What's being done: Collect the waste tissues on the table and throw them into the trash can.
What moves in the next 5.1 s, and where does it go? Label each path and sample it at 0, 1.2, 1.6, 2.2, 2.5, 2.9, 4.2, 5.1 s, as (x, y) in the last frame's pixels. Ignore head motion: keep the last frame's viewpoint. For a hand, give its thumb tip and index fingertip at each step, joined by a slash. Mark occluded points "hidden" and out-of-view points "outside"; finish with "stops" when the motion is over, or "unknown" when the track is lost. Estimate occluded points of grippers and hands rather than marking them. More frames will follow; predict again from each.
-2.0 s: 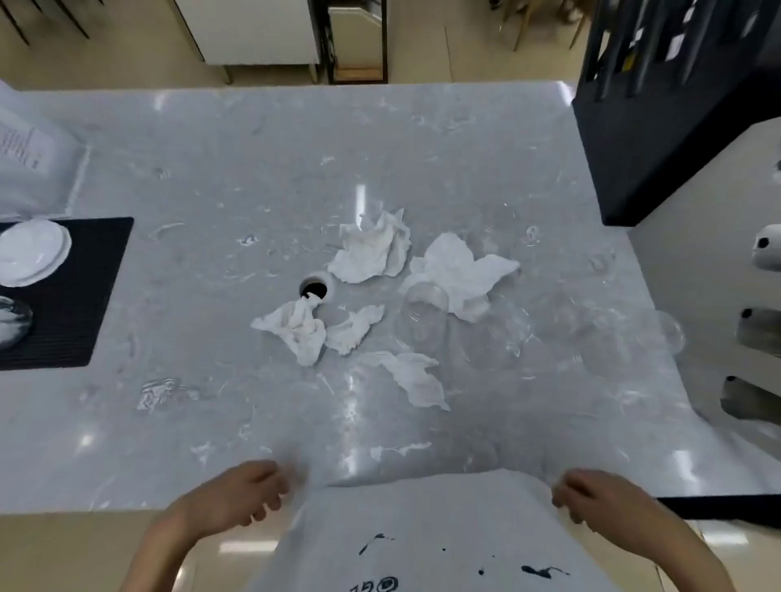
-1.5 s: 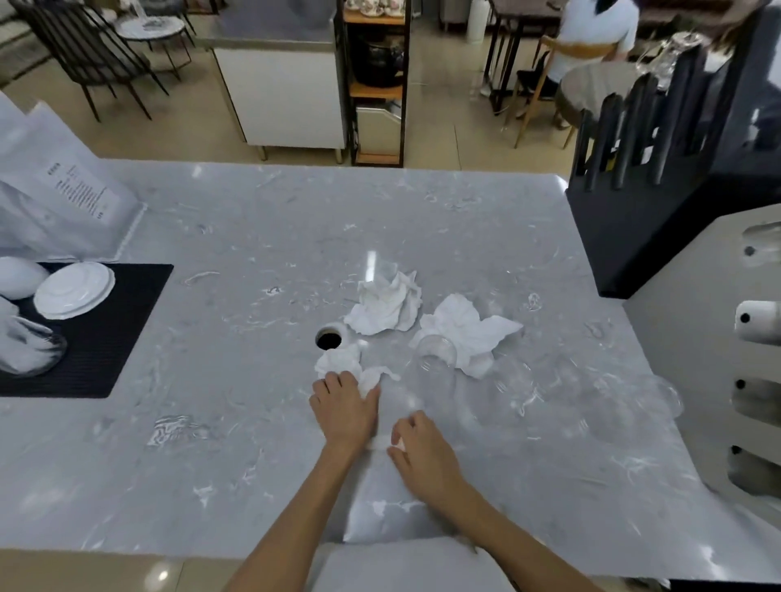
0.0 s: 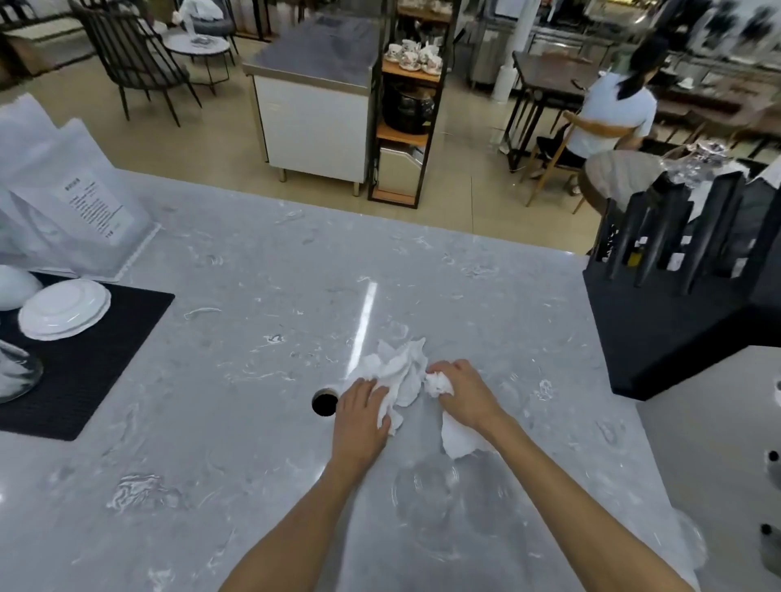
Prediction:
crumpled white tissue: (393, 370) (375, 396) (470, 504) outside outside outside outside hidden
large white tissue: (454, 415) (488, 420) outside outside hidden hidden outside hidden
left hand: (383, 418)/(384, 400) (370, 406)/(373, 379) (468, 494)/(458, 503) outside unknown
right hand: (443, 396)/(432, 373) (491, 376)/(506, 407) outside outside unknown

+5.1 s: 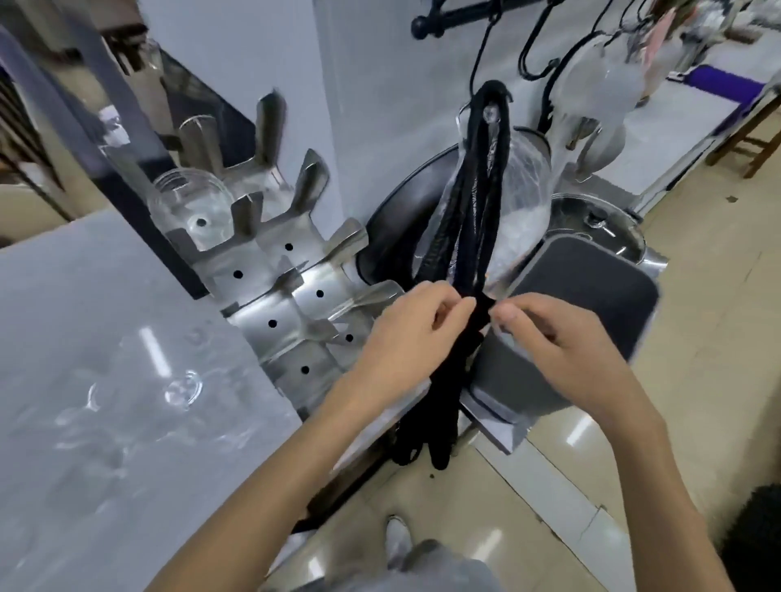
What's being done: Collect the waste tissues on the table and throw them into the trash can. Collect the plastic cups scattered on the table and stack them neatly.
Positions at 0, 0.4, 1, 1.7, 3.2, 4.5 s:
clear plastic cup stack: (10, 545) (10, 545) (12, 550) (13, 556) (51, 518) (37, 518)
clear plastic cup: hidden (79, 494) (79, 494) (79, 494) (113, 472) hidden
left hand: (472, 297)/(460, 318) (83, 523)/(55, 591) outside outside (3, 567)/outside outside
right hand: (506, 311)/(490, 317) (200, 515)/(221, 540) outside (7, 553)/outside (59, 482)/(56, 445) outside

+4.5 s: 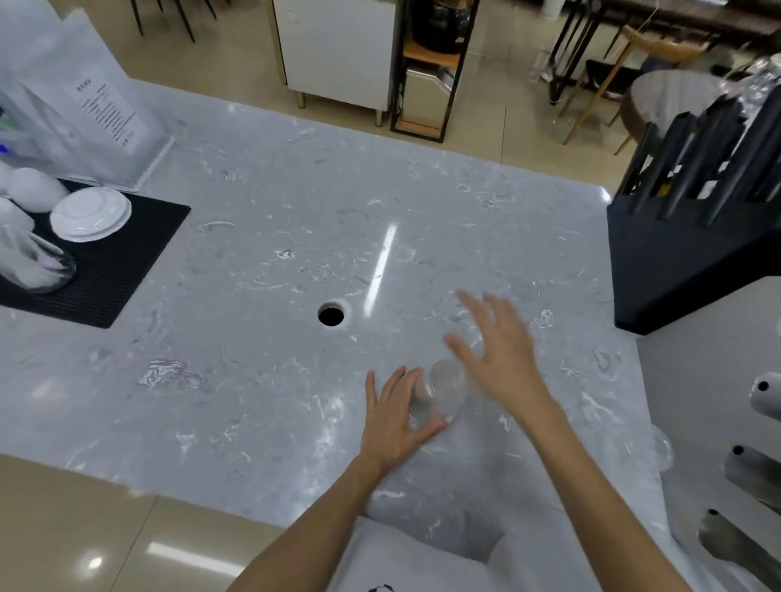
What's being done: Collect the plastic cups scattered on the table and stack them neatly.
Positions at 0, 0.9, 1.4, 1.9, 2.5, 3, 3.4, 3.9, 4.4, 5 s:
clear plastic cup stack: (442, 388) (440, 388) (441, 388) (427, 412) (447, 391) (449, 389) (448, 388) (452, 397) (463, 405) (497, 438)
clear plastic cup: (598, 445) (598, 445) (598, 445) (598, 445) (596, 430) (512, 403) hidden hidden hidden hidden
clear plastic cup: (650, 449) (650, 449) (650, 449) (650, 449) (622, 417) (593, 385) (565, 353) hidden hidden hidden
left hand: (449, 415)/(421, 369) (447, 413)/(418, 371) (449, 414)/(420, 371) (448, 431)/(426, 372) (450, 424)/(425, 374) (449, 423)/(424, 373) (449, 422)/(424, 372) (452, 427)/(412, 360) (465, 390)/(429, 331) (532, 423)/(519, 366)
right hand: (450, 334)/(463, 293) (481, 345)/(495, 327) (532, 367)/(569, 332) (422, 388)/(433, 341) (582, 435)/(605, 409) (499, 409)/(510, 376) (543, 339)/(566, 310) (462, 380)/(471, 354) (498, 425)/(497, 411) (553, 461)/(561, 418)

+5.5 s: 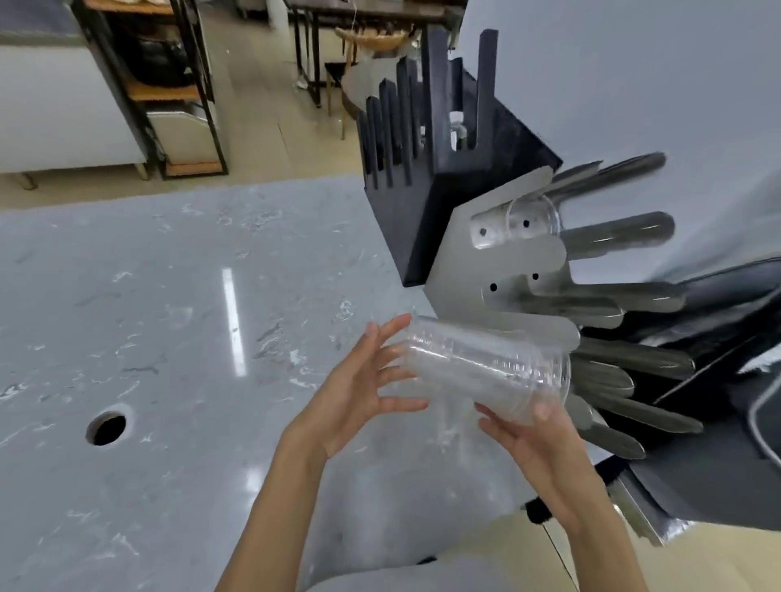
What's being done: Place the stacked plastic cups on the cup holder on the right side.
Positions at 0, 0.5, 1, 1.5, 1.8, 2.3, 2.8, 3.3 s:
clear plastic cup stack: (488, 366) (562, 321) (693, 263) (563, 214) (545, 212) (551, 210) stops
left hand: (382, 322)/(413, 314) (502, 269)/(502, 247) (602, 211)/(582, 195) (518, 229)/(538, 227) (538, 213)/(509, 210) (537, 214)/(520, 221) (528, 222)/(519, 228) (534, 219)/(519, 228)
right hand: (524, 407)/(501, 373) (648, 294)/(592, 298) (698, 353)/(780, 237) (554, 259)/(571, 167) (542, 267)/(548, 182) (561, 254)/(549, 250) (557, 266)/(548, 256) (557, 265)/(545, 256)

